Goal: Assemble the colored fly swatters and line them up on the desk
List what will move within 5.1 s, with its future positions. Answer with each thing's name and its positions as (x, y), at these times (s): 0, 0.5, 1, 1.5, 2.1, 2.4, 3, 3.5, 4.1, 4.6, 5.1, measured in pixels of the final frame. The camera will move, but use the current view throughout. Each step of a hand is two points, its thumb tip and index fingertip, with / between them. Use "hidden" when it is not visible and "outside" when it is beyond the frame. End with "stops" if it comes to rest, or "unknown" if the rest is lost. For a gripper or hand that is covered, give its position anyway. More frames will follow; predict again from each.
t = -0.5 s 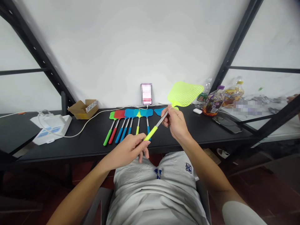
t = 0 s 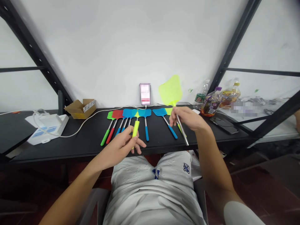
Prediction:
lime green fly swatter: (171, 92) (139, 125) (137, 128) (128, 124) (136, 127) (136, 127) (136, 128) (137, 130) (136, 129) (139, 119) (195, 75)
lime green handle grip: (135, 130) (121, 125) (119, 124) (108, 121) (115, 124) (115, 124) (116, 127) (115, 130) (114, 130) (114, 128) (142, 139)
left hand: (140, 137)/(140, 139) (129, 122)/(128, 129) (133, 126)/(135, 123) (126, 122)/(126, 118) (131, 125)/(133, 121) (131, 125)/(133, 121) (131, 127)/(132, 122) (133, 128)/(134, 122) (131, 126)/(133, 121) (128, 124)/(131, 128) (149, 141)/(150, 146)
right hand: (174, 106)/(176, 116) (158, 128)/(158, 134) (156, 129)/(165, 133) (159, 126)/(172, 128) (160, 128)/(162, 134) (160, 127)/(161, 134) (160, 130)/(160, 136) (156, 131)/(157, 138) (160, 130)/(162, 134) (161, 126)/(164, 128) (174, 105)/(171, 111)

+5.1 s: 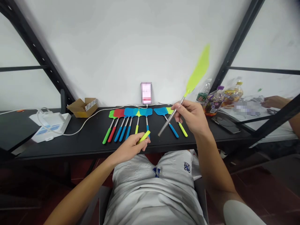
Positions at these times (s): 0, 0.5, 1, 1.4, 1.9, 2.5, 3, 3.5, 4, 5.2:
lime green fly swatter: (197, 74) (199, 81) (178, 92) (165, 94) (119, 105) (123, 110) stops
lime green handle grip: (143, 137) (145, 139) (146, 139) (137, 131) (108, 136) (113, 135) stops
lime green fly swatter: (170, 111) (170, 111) (170, 111) (170, 111) (170, 111) (170, 111) (170, 111) (174, 111) (176, 82) (191, 79)
lime green handle grip: (183, 130) (183, 130) (183, 130) (183, 130) (183, 130) (183, 130) (183, 130) (192, 125) (189, 122) (144, 135)
left hand: (151, 140)/(151, 144) (152, 142)/(153, 145) (152, 142)/(152, 145) (143, 131)/(140, 131) (115, 123)/(112, 127) (118, 125)/(116, 128) (119, 126)/(116, 127) (120, 124)/(116, 128) (135, 129)/(131, 133) (146, 146)/(144, 146)
right hand: (176, 104)/(172, 110) (173, 105)/(168, 110) (155, 122)/(149, 125) (153, 126)/(150, 129) (179, 117)/(185, 121) (177, 124)/(184, 126) (178, 124)/(184, 126) (184, 119)/(186, 121) (181, 103)/(183, 109) (179, 108)/(180, 116)

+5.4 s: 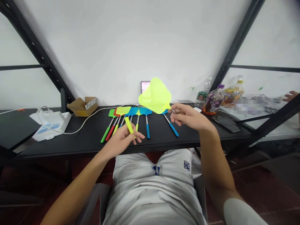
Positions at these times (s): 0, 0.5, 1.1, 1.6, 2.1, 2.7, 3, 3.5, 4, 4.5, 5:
lime green fly swatter: (156, 97) (141, 129) (141, 130) (140, 128) (138, 127) (141, 129) (127, 123) (135, 125) (137, 127) (137, 131) (185, 70)
lime green handle grip: (129, 126) (126, 124) (124, 127) (121, 125) (120, 123) (121, 126) (102, 116) (113, 120) (115, 123) (117, 129) (141, 132)
left hand: (139, 134)/(136, 133) (135, 128)/(137, 130) (138, 130)/(142, 126) (135, 127)/(139, 125) (134, 125)/(137, 124) (136, 128)/(139, 126) (120, 120)/(120, 121) (129, 122)/(132, 121) (130, 125)/(135, 122) (134, 130)/(138, 128) (144, 136)/(143, 140)
right hand: (172, 116)/(169, 116) (163, 130)/(162, 134) (162, 129)/(166, 133) (156, 127)/(169, 130) (157, 128)/(157, 132) (160, 128)/(163, 132) (165, 120)/(168, 125) (157, 124)/(157, 128) (159, 126)/(158, 129) (156, 130)/(160, 135) (177, 103)/(173, 107)

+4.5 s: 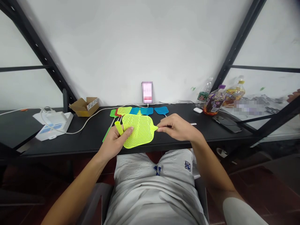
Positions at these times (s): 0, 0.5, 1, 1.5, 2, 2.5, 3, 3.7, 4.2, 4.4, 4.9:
lime green fly swatter: (139, 131) (186, 71) (214, 69) (204, 71) (188, 81) (192, 91) (184, 96) (178, 94) (177, 95) (180, 95) (180, 96)
lime green handle grip: (120, 129) (142, 132) (150, 138) (150, 140) (148, 133) (147, 133) (145, 133) (144, 130) (142, 134) (141, 134) (142, 131)
left hand: (136, 130)/(140, 128) (146, 136)/(144, 140) (152, 142)/(151, 147) (152, 143)/(152, 148) (150, 138)/(152, 142) (147, 137)/(151, 141) (144, 135)/(147, 140) (143, 133)/(146, 138) (144, 133)/(144, 142) (142, 133)/(142, 143) (144, 135)/(139, 142)
right hand: (157, 130)/(162, 135) (178, 103)/(174, 108) (189, 94)/(184, 102) (183, 97)/(178, 103) (182, 95)/(167, 102) (183, 95)/(177, 100) (173, 100)/(168, 106) (158, 109)/(154, 117) (158, 111)/(154, 118) stops

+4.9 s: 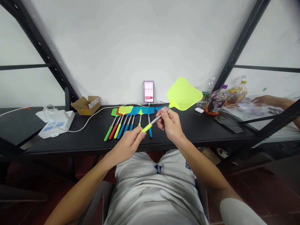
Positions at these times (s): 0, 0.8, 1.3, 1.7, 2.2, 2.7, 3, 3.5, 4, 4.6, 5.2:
lime green fly swatter: (183, 95) (193, 90) (161, 99) (135, 94) (139, 109) stops
lime green handle grip: (145, 129) (147, 132) (143, 151) (135, 137) (135, 129) (136, 130) (136, 130) (136, 130) (136, 130) (136, 130) hidden
blue fly swatter: (160, 109) (160, 109) (160, 109) (160, 109) (160, 109) (160, 109) (166, 111) (164, 77) (184, 76) (194, 74) (157, 102)
blue handle grip: (179, 130) (179, 130) (179, 130) (179, 130) (179, 130) (179, 130) (186, 131) hidden (161, 136) (158, 139) (135, 126)
left hand: (146, 133)/(141, 141) (147, 134)/(138, 144) (149, 136)/(146, 139) (137, 122)/(131, 127) (136, 122)/(133, 124) (138, 122)/(134, 124) (143, 123)/(137, 128) (160, 148)/(159, 143) (160, 147)/(157, 153) (158, 149)/(152, 155) (142, 136)/(138, 134)
right hand: (162, 109)/(158, 117) (172, 103)/(167, 111) (150, 116)/(150, 125) (157, 118)/(158, 122) (170, 123)/(176, 122) (170, 125)/(175, 124) (175, 125)/(178, 126) (165, 120)/(167, 122) (162, 118)/(161, 125) (174, 104)/(170, 113) (172, 119)/(166, 114)

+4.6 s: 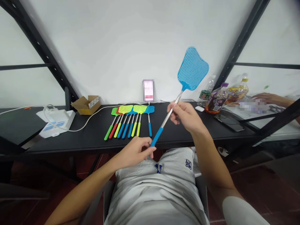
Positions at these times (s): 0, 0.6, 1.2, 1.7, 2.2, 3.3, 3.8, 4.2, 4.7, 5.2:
blue fly swatter: (192, 70) (154, 100) (145, 132) (144, 130) (137, 129) (140, 128) (140, 128) (139, 127) (140, 129) (140, 131)
blue handle grip: (157, 137) (132, 125) (127, 123) (126, 122) (120, 120) (122, 121) (122, 121) (121, 121) (122, 122) (122, 124)
left hand: (157, 148)/(152, 154) (141, 135)/(138, 133) (142, 129)/(142, 127) (139, 125)/(139, 124) (134, 123)/(134, 122) (136, 123)/(136, 122) (135, 123)/(133, 124) (134, 123)/(132, 124) (136, 123)/(136, 123) (137, 125)/(138, 125)
right hand: (173, 103)/(170, 112) (172, 118)/(166, 113) (164, 131)/(162, 135) (162, 128)/(168, 132) (166, 124)/(174, 127) (160, 129)/(166, 134) (160, 127)/(164, 133) (160, 128)/(163, 133) (160, 131)/(163, 136) (159, 135)/(160, 141)

